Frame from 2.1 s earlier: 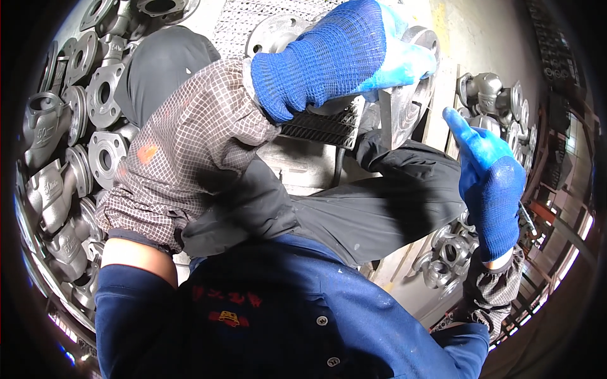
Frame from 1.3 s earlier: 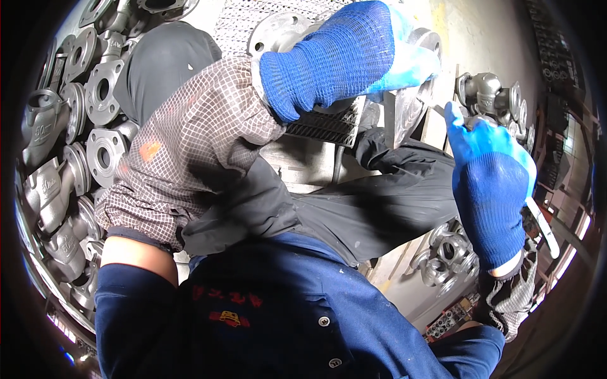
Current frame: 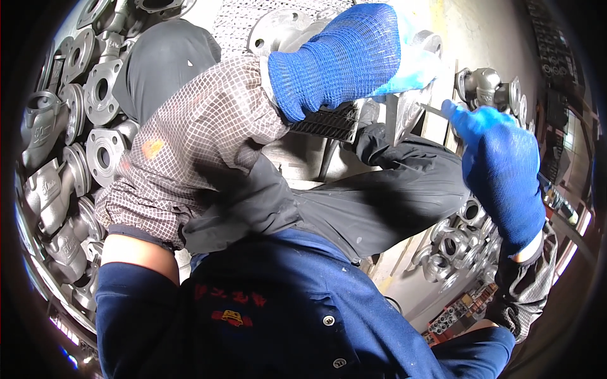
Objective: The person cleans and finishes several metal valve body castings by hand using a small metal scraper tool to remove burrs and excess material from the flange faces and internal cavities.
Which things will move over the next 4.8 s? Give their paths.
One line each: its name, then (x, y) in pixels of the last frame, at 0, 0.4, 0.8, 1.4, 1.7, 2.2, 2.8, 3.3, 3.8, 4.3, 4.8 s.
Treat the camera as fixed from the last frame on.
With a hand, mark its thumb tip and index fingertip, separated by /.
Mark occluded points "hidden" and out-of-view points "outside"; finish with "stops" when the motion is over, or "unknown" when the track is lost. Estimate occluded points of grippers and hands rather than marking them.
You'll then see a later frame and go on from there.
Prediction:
flanged metal valve body casting: (376, 93) (379, 95) (381, 95) (380, 96) (378, 94) (351, 76) (279, 32) (272, 103) (299, 116) (288, 58) (284, 58)
flat metal scraper blade: (438, 112) (437, 113) (440, 112) (440, 111) (437, 104) (508, 62) (389, 7) (399, 87) (416, 102) (397, 45) (391, 57)
left hand: (434, 78)/(399, 59) (440, 77)/(413, 64) (460, 86)/(423, 78) (461, 88)/(431, 85) (442, 78)/(419, 70) (421, 54)/(399, 54) outside outside/(276, 1) (294, 32)/(304, 16) (221, 67)/(229, 25) (247, 84)/(255, 60)
right hand: (479, 135)/(454, 107) (481, 124)/(460, 107) (467, 129)/(466, 129) (474, 128)/(461, 108) (470, 126)/(456, 114) (513, 93)/(502, 72) (356, 13)/outside (355, 81)/(346, 39) (371, 98)/(368, 62) (364, 45)/(353, 30) (389, 63)/(379, 33)

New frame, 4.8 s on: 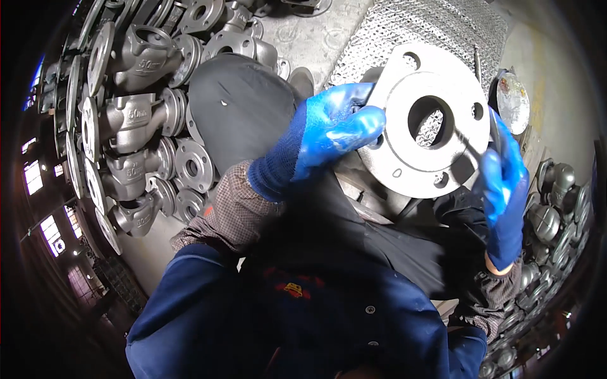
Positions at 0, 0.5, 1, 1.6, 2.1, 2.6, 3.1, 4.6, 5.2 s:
flanged metal valve body casting: (422, 123) (411, 119) (406, 118) (402, 112) (412, 118) (424, 119) (419, 112) stops
flat metal scraper blade: (495, 142) (448, 148) (399, 149) (406, 139) (520, 121) (508, 117) (503, 150) (520, 247) (443, 258)
pencil die grinder with black hose: (477, 66) (477, 66) (477, 66) (477, 66) (477, 66) (477, 66) (516, 111) (501, 179) (432, 167)
left hand: (381, 126)/(389, 103) (375, 127)/(385, 115) (372, 136)/(385, 98) (372, 121)/(389, 94) (358, 119)/(376, 95) (362, 117)/(379, 104) (302, 64)/(330, 49) (293, 15)/outside (244, 68)/(251, 46)
right hand: (492, 150)/(492, 113) (492, 167)/(471, 112) (467, 147)/(437, 105) (484, 134)/(463, 98) (532, 141)/(527, 113) (513, 105)/(511, 111) (504, 126)/(503, 135) (521, 212)/(519, 146) (489, 170)/(474, 120)

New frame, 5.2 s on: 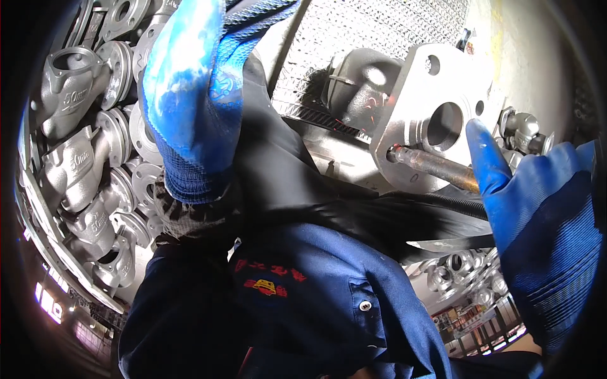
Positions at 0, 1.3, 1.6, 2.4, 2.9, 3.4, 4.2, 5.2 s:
flanged metal valve body casting: (408, 112) (408, 112) (408, 112) (431, 94) (396, 42) (317, 45) (288, 33) (368, 35)
flat metal scraper blade: (455, 244) (536, 219) (458, 209) hidden hidden hidden hidden hidden
pencil die grinder with black hose: (444, 170) (493, 191) (433, 176) (449, 54) (431, 35) (434, 24) (434, 24) (468, 23)
left hand: (197, 73)/(200, 39) (396, 181)/(426, 149) (469, 203)/(472, 198) (411, 142)/(457, 94) (372, 28)/outside (224, 57)/outside (215, 31)/outside outside
right hand: (487, 161)/(476, 116) (480, 223)/(457, 176) (424, 225)/(412, 180) (441, 66)/(446, 67) (433, 46)/(440, 50) (438, 73)/(416, 76) (414, 31)/(398, 35) (460, 60)/(446, 63)

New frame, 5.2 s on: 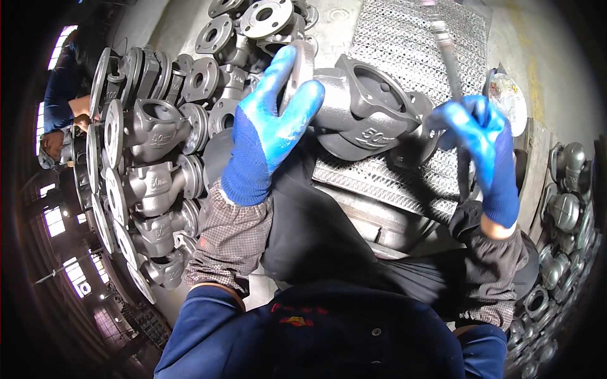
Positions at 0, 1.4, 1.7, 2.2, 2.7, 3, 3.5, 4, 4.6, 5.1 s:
flanged metal valve body casting: (360, 109) (390, 131) (372, 109) (359, 101) (367, 100) (363, 101) (364, 101) (365, 99) (363, 100) (370, 100)
flat metal scraper blade: hidden hidden (442, 123) (400, 92) (406, 96) (402, 101) (402, 99) (406, 103) (403, 97) (409, 100)
pencil die grinder with black hose: (451, 66) (486, 150) (434, 113) (390, 83) (393, 85) (387, 85) (391, 87) (393, 86) (391, 85) (398, 85)
left hand: (322, 88)/(291, 53) (362, 111)/(354, 54) (329, 72)/(307, 35) (314, 64)/(290, 38) (318, 67)/(309, 44) (313, 69)/(314, 50) (309, 72)/(318, 61) (308, 74)/(320, 63) (307, 76)/(321, 59) (312, 75)/(329, 57)
right hand: (448, 109)/(444, 116) (489, 187)/(482, 157) (450, 139)/(439, 111) (421, 90)/(409, 83) (424, 94)/(419, 87) (419, 99)/(415, 91) (419, 97)/(415, 88) (425, 100)/(418, 88) (425, 96)/(421, 86) (426, 101)/(416, 87)

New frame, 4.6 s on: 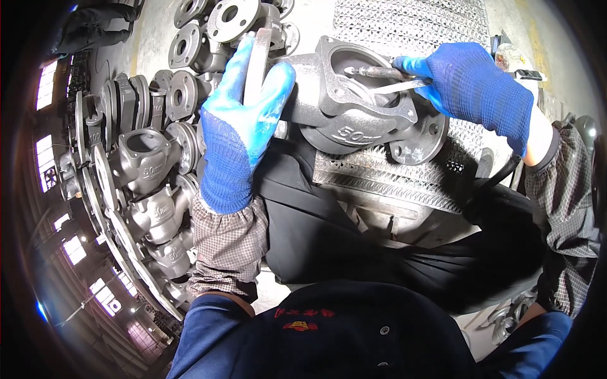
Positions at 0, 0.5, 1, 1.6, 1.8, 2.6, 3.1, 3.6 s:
flat metal scraper blade: (400, 86) (408, 89) (417, 91) (415, 87) (410, 80) (414, 87) (408, 85) hidden
pencil die grinder with black hose: (384, 73) (392, 73) (402, 71) (396, 65) (396, 67) (397, 67) (395, 66) (497, 65)
left hand: (279, 86)/(290, 63) (285, 83)/(299, 59) (284, 79)/(300, 55) (282, 77)/(290, 51) (280, 78)/(292, 55) (278, 77)/(288, 57) (276, 80)/(289, 55) (269, 77)/(286, 54)
right hand: (426, 83)/(420, 71) (427, 90)/(414, 72) (435, 92)/(420, 70) (433, 89)/(420, 67) (431, 85)/(416, 63) (435, 89)/(424, 72) (430, 88)/(423, 71) (500, 101)/(481, 82)

